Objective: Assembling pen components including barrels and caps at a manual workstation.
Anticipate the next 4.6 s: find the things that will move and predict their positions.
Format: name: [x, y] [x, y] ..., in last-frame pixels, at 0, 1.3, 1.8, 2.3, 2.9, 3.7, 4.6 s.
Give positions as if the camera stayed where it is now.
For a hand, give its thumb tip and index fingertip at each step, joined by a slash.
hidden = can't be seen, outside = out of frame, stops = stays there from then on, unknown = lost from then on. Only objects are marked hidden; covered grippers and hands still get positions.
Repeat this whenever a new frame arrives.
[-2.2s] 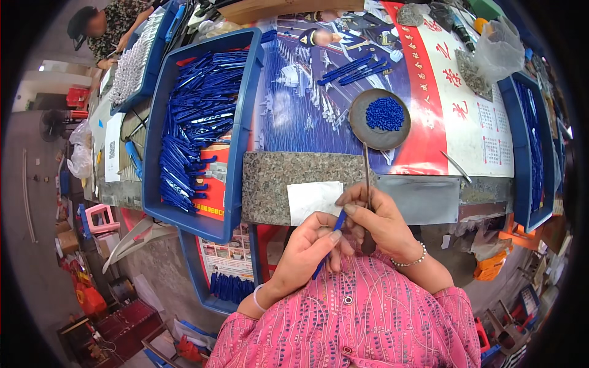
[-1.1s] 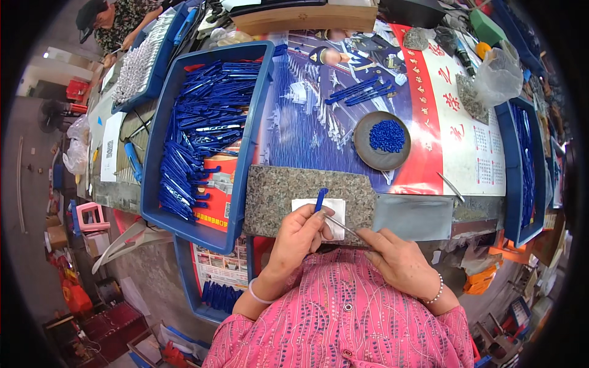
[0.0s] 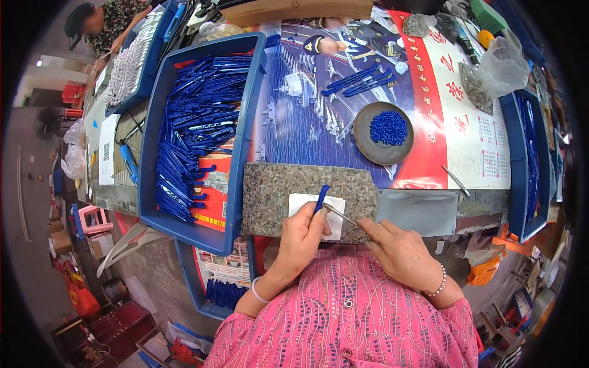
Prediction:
blue plastic pen part with hooked end: [318, 208] [308, 225] [322, 230] [340, 222] [332, 235] [341, 226] [302, 221]
dark-handled screwdriver: [354, 223] [441, 156] [420, 150] stops
slim metal tweezers: [456, 180] hidden [448, 174] [448, 214] [355, 231] [358, 230] hidden
left hand: [324, 212]/[329, 211] [301, 213]/[326, 213] [322, 224]/[339, 216] [343, 230]/[346, 220] [334, 230]/[342, 227] [340, 232]/[345, 226] [303, 215]/[309, 209]
right hand: [372, 246]/[365, 220] [441, 177]/[444, 156] [455, 182]/[457, 165] [452, 204]/[447, 201] [364, 241]/[361, 228] [362, 238]/[362, 226] [420, 180]/[420, 174]

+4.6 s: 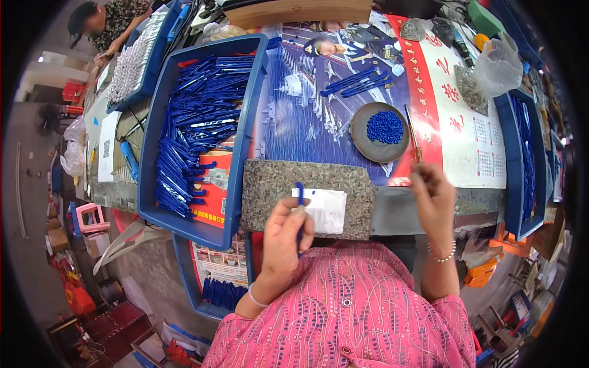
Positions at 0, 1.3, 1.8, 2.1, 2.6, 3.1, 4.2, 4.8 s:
blue plastic pen part with hooked end: [300, 216] [299, 229] [302, 233] [308, 238] [312, 241] [314, 241] [315, 233] [324, 233]
tiny blue plastic plug: [313, 193] hidden [359, 211] [359, 214] [354, 223] [347, 223] [342, 230] [340, 233]
left hand: [301, 210]/[307, 205] [298, 233]/[303, 214] [302, 237]/[300, 214] [307, 240]/[306, 214] [312, 241]/[309, 213] [314, 241]/[309, 212] [314, 235]/[318, 211] [324, 241]/[327, 225]
right hand: [416, 177]/[416, 171] [330, 191]/[329, 186] [370, 206]/[364, 202] [368, 210]/[362, 206] [359, 225]/[359, 214] [351, 227]/[348, 217] [349, 227]/[346, 224] [345, 232]/[346, 225]

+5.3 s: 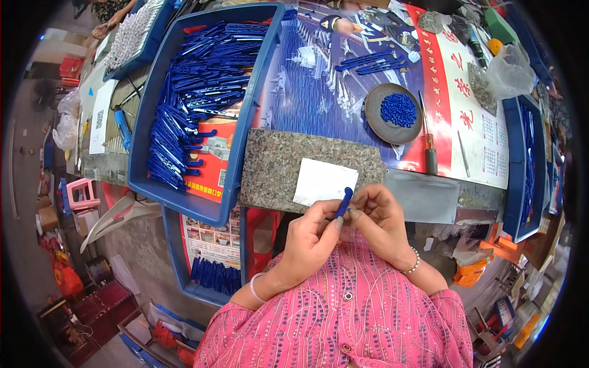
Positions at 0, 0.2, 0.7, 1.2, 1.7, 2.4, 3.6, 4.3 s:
blue plastic pen part with hooked end: [341, 212] [339, 210] [342, 211] [334, 209] [343, 213] [358, 227] [358, 229] [328, 215]
left hand: [338, 222]/[342, 206] [336, 221]/[340, 204] [339, 223]/[339, 204] [332, 221]/[332, 203] [338, 225]/[338, 209] [352, 236]/[353, 221] [353, 237]/[355, 223] [326, 224]/[335, 225]
right hand: [354, 212]/[355, 200] [350, 215]/[355, 198] [350, 213]/[359, 193] [411, 305]/[410, 297] [411, 310]/[413, 301] [377, 239]/[377, 220] [375, 212]/[368, 206] [352, 210]/[346, 204]

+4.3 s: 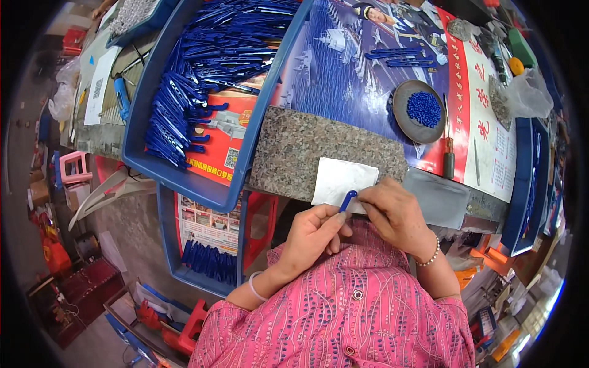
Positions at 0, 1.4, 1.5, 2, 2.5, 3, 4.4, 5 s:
blue plastic pen part with hooked end: [343, 208] [344, 215] [344, 216] [348, 216] [338, 213] [350, 213] [351, 214] [355, 221]
folded white paper: [345, 185] [350, 173] [350, 173] [350, 173] [338, 177] stops
left hand: [341, 217]/[349, 219] [339, 224]/[338, 211] [338, 225]/[338, 211] [340, 227]/[338, 212] [335, 225]/[341, 217] [343, 224]/[345, 208] [347, 227]/[345, 210] [349, 232]/[353, 217]
right hand: [370, 206]/[366, 198] [361, 224]/[357, 209] [359, 223]/[355, 208] [349, 221]/[348, 207] [360, 192]/[353, 181] [363, 216]/[363, 187] [359, 217]/[367, 183] [363, 224]/[368, 193]

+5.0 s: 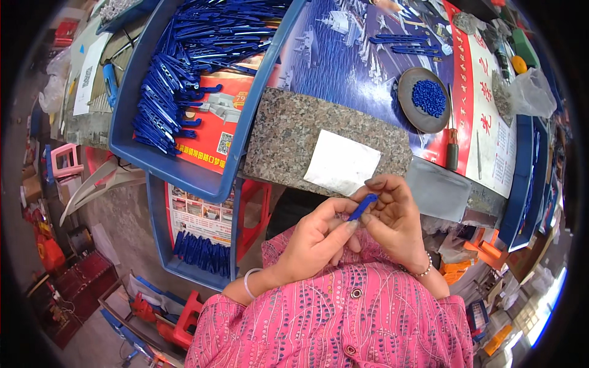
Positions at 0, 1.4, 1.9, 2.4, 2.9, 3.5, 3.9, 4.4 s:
blue plastic pen part with hooked end: [357, 213] [344, 199] [341, 195] [346, 195] [344, 195] [344, 195] [345, 202] [351, 197]
dark-handled screwdriver: [453, 129] [453, 129] [453, 129] [453, 129] [453, 129] [453, 129] [453, 129] [476, 162]
left hand: [351, 224]/[355, 208] [341, 209]/[350, 212] [341, 206]/[350, 212] [342, 207]/[352, 213] [342, 208]/[348, 221] [338, 201]/[352, 213] [339, 213]/[348, 214] [348, 210]/[354, 215]
right hand: [366, 216]/[372, 183] [382, 183]/[370, 171] [375, 201]/[358, 185] [385, 200]/[369, 190] [359, 226]/[352, 208] [420, 194]/[415, 175] [459, 166]/[468, 150] [467, 171]/[468, 153]

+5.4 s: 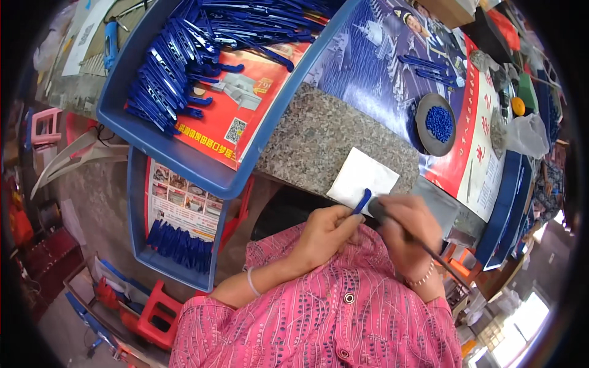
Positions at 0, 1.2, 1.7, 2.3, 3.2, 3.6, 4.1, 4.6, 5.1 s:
blue plastic pen part with hooked end: [359, 207] [378, 234] [369, 247] [372, 250] [431, 234] [436, 234] [429, 240] [374, 261] [344, 254]
dark-handled screwdriver: [419, 242] [428, 214] [425, 209] [429, 216] [463, 213] [469, 220] [463, 224] [435, 221] [401, 222]
left hand: [359, 221]/[358, 233] [374, 243]/[378, 231] [379, 230]/[386, 237] [379, 244]/[382, 242] [430, 221]/[437, 230] [434, 239]/[437, 229] [426, 247]/[426, 239] [387, 244]/[386, 252] [337, 259]/[349, 246]
right hand: [383, 222]/[384, 217] [397, 225]/[389, 215] [399, 219]/[392, 215] [398, 225]/[392, 221] [453, 214]/[445, 215] [453, 224]/[448, 221] [445, 229]/[440, 225] [410, 227]/[404, 226] [372, 231]/[367, 230]

